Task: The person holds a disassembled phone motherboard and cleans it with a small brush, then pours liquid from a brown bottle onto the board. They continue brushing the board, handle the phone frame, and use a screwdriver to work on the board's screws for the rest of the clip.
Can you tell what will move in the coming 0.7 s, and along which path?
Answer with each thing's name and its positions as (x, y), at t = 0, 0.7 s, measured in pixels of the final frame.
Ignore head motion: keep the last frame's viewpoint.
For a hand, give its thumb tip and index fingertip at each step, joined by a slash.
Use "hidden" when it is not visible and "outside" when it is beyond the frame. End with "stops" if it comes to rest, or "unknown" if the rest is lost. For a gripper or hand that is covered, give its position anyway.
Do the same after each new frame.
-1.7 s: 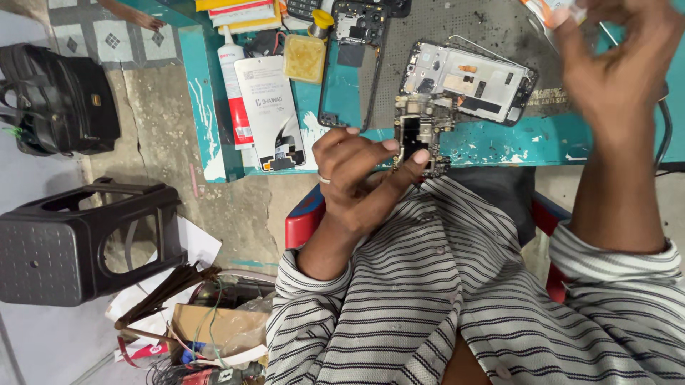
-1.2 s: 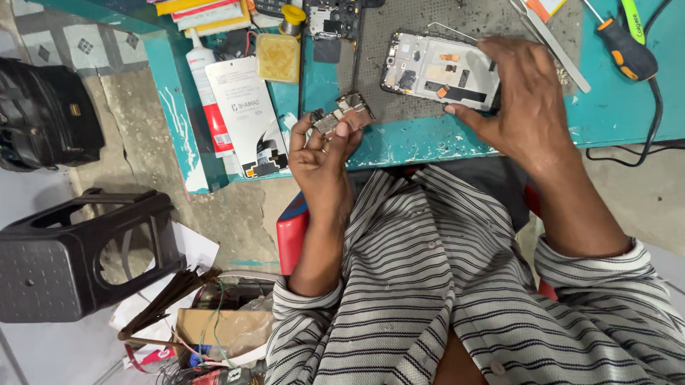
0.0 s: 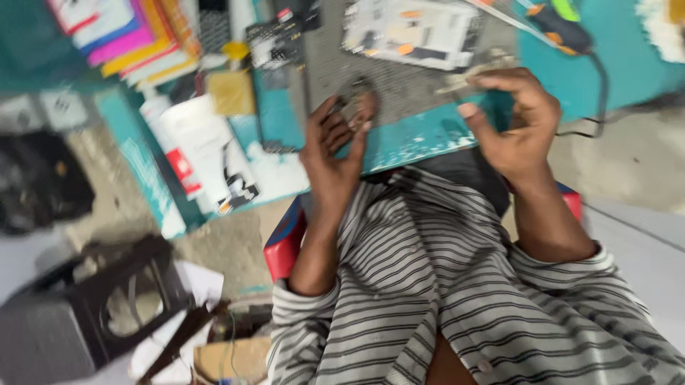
right hand: (468, 102)/(493, 79) (461, 74)/(463, 67)

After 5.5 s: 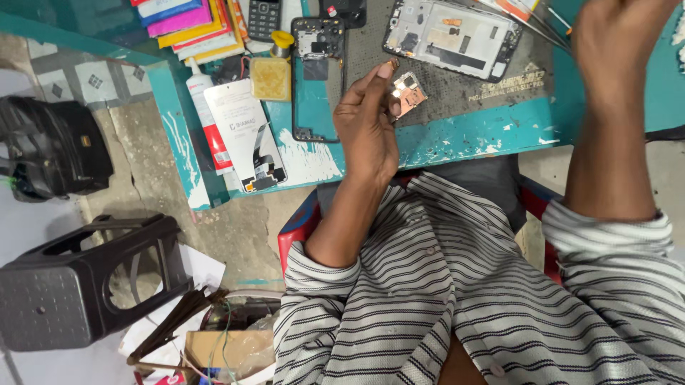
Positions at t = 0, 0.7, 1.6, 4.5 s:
green and black brush: hidden (433, 95) (552, 94) hidden
small phone component with flex connector: (392, 64) (390, 63) (463, 48) (407, 43)
left hand: (382, 74)/(387, 66) (385, 74)/(384, 67) (461, 57)/(461, 43) (401, 60)/(392, 42)
right hand: outside (428, 111)/(426, 95) (532, 114)/(522, 102) (514, 12)/(515, 13)

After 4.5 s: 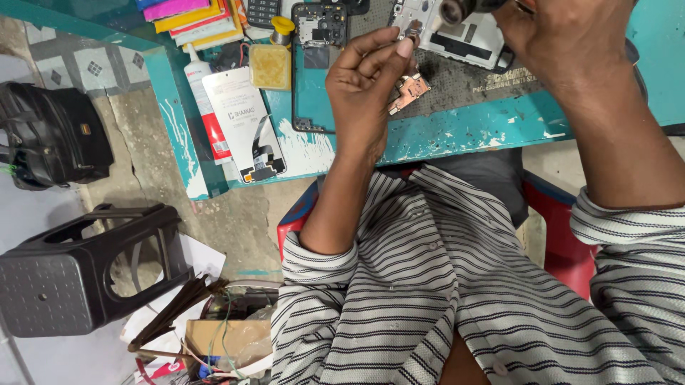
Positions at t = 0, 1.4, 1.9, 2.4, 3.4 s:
green and black brush: hidden (585, 26) (585, 26) (605, 17) (481, 76)
small phone component with flex connector: (411, 32) (408, 49) (407, 53) (408, 57) (413, 66)
left hand: (404, 50)/(396, 31) (398, 65)/(400, 44) (397, 66)/(404, 47) (396, 65)/(383, 52) (406, 73)/(380, 57)

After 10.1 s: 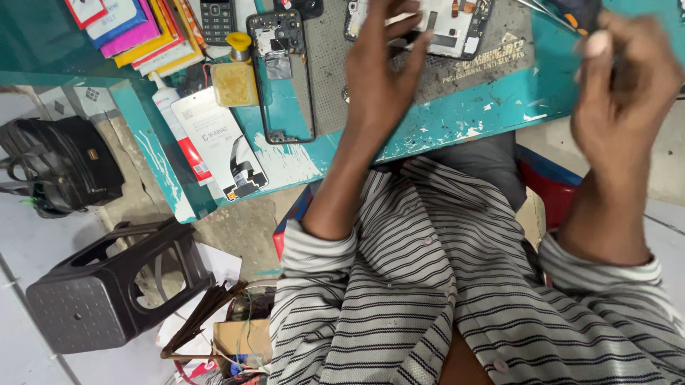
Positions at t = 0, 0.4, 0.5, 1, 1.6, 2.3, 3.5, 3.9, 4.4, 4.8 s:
phone motherboard: (376, 87) (376, 87) (376, 87) (376, 87) (376, 89) (421, 100) (388, 105) (395, 97) (390, 96) (388, 95)
green and black brush: (595, 37) hidden hidden hidden hidden hidden hidden hidden outside outside
left hand: (423, 36)/outside (325, 97)/(311, 84) (325, 107)/(311, 95) (372, 115)/(352, 115) (378, 110)/(367, 76) (421, 153)/(404, 135) (391, 133)/(368, 90) (386, 120)/(369, 91) (376, 112)/(363, 110) (349, 124)/(370, 137)
right hand: (593, 53)/(585, 40) outside outside (530, 64)/(543, 61) (513, 73)/(527, 71) (446, 100)/(446, 83) (498, 112)/(506, 112) (499, 106)/(510, 108) (495, 88)/(512, 90) (513, 97)/(499, 113)

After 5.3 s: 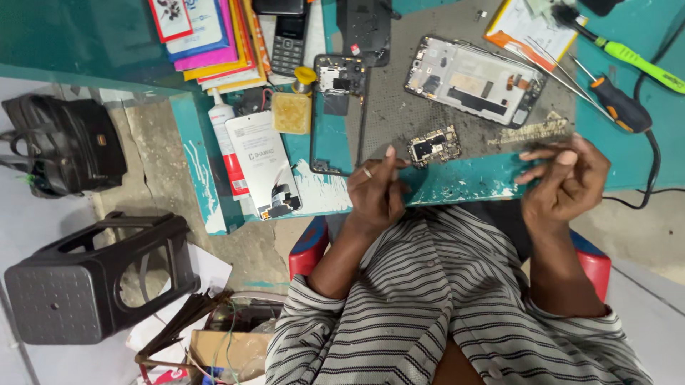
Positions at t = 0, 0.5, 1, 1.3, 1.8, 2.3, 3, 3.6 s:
black phone back frame: (338, 114) (338, 114) (338, 114) (338, 114) (338, 114) (338, 114) (339, 109) (351, 127)
left hand: (392, 170)/(398, 144) (393, 169)/(399, 160) (377, 152)/(382, 145) (375, 152)/(375, 147) (383, 152)/(379, 146) (351, 145)/(338, 142) (361, 140)/(326, 115) (362, 156)/(324, 132)
right hand: (563, 159)/(559, 143) (560, 155)/(594, 151) (550, 143)/(571, 135) outside unknown

